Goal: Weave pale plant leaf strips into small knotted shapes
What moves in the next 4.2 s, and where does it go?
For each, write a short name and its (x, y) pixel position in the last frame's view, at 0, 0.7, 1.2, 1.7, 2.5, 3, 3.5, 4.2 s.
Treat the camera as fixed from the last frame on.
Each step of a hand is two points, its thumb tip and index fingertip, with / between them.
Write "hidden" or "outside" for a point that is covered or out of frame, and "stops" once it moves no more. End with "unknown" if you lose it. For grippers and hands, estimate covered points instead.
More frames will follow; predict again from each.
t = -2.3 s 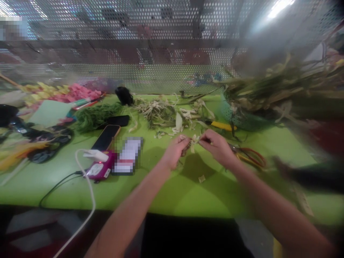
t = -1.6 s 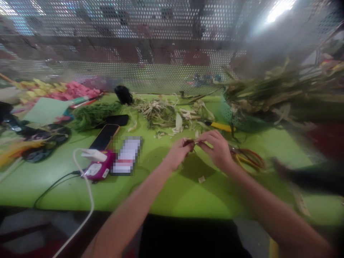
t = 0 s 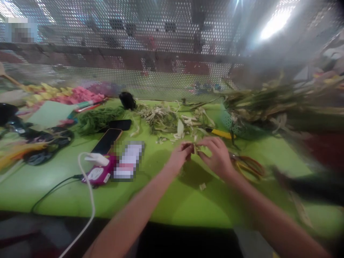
left hand: (194, 146)/(193, 148) (199, 151)/(200, 150) (198, 149)/(198, 152) (196, 151)/(198, 154) (198, 149)/(198, 154) (192, 144)/(192, 149) (195, 146)/(193, 151) (199, 151)/(200, 152)
right hand: (200, 150)/(198, 145) (200, 147)/(204, 148) (201, 147)/(202, 145) (205, 144)/(207, 145) (200, 147)/(202, 145) (198, 150)/(200, 152) (198, 149)/(199, 148) (199, 146)/(202, 146)

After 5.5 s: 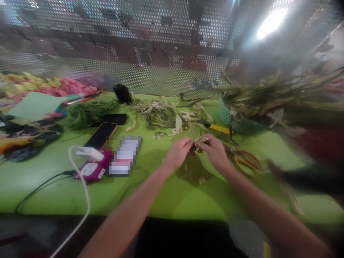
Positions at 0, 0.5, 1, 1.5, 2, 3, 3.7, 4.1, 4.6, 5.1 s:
left hand: (194, 144)/(193, 150) (195, 150)/(199, 138) (196, 146)/(197, 148) (193, 138)/(193, 148) (195, 144)/(192, 150) (200, 147)/(199, 147) (196, 146)/(194, 148) (198, 149)/(196, 149) (195, 146)/(194, 148) (190, 150)/(189, 148)
right hand: (197, 143)/(199, 145) (195, 147)/(196, 143) (196, 145)/(196, 143) (196, 146)/(197, 147) (197, 144)/(197, 144) (199, 141)/(201, 142) (202, 139)/(204, 140) (205, 138)/(208, 140) (207, 135)/(209, 136) (209, 134)/(212, 135)

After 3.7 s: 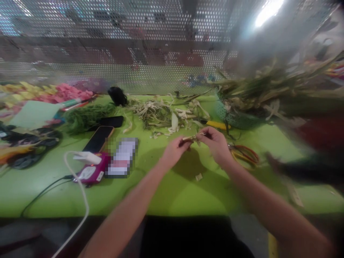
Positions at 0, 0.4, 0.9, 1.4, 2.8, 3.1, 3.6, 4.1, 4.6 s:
small woven pale leaf strip piece: (194, 138) (196, 140) (195, 137) (195, 137) (200, 129) (196, 137) (193, 138) (185, 135) (182, 147)
left hand: (192, 143)/(190, 146) (194, 147)/(192, 147) (190, 144)/(190, 146) (187, 148)/(186, 146) (171, 129)/(174, 128) (189, 145)/(190, 143) (190, 146)/(191, 138) (186, 133)/(183, 132) (179, 140)/(176, 142)
right hand: (196, 136)/(199, 137) (199, 135)/(203, 137) (201, 132)/(204, 133) (203, 131)/(207, 132) (208, 126)/(211, 127) (203, 130)/(206, 131) (197, 135)/(200, 135) (188, 139)/(190, 134) (187, 151)/(187, 150)

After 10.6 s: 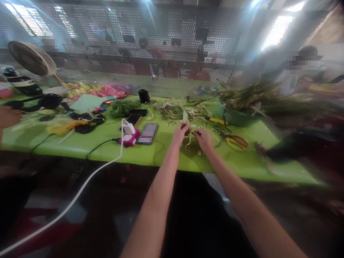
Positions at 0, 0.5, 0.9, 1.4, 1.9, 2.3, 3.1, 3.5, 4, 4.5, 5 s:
right hand: (194, 132)/(193, 135) (195, 133)/(193, 133) (195, 133)/(194, 131) (193, 134)/(193, 135) (192, 134)/(191, 136) (189, 138)/(187, 138) (196, 135)/(192, 134) stops

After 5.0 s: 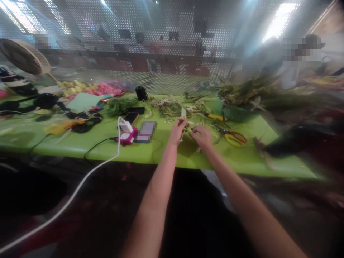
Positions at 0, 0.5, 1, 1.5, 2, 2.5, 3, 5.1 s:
small woven pale leaf strip piece: (189, 129) (196, 130) (198, 128) (196, 128) (191, 128) (193, 127) (194, 129) (197, 128)
left hand: (187, 121)/(186, 122) (196, 129)/(196, 129) (198, 131)/(198, 129) (196, 126)/(195, 130) (192, 123)/(190, 128) stops
right hand: (193, 131)/(193, 134) (198, 125)/(198, 127) (201, 124)/(202, 125) (199, 124)/(199, 125) (192, 130)/(194, 132) (193, 128)/(195, 130) (194, 127)/(198, 131) (202, 124)/(204, 126)

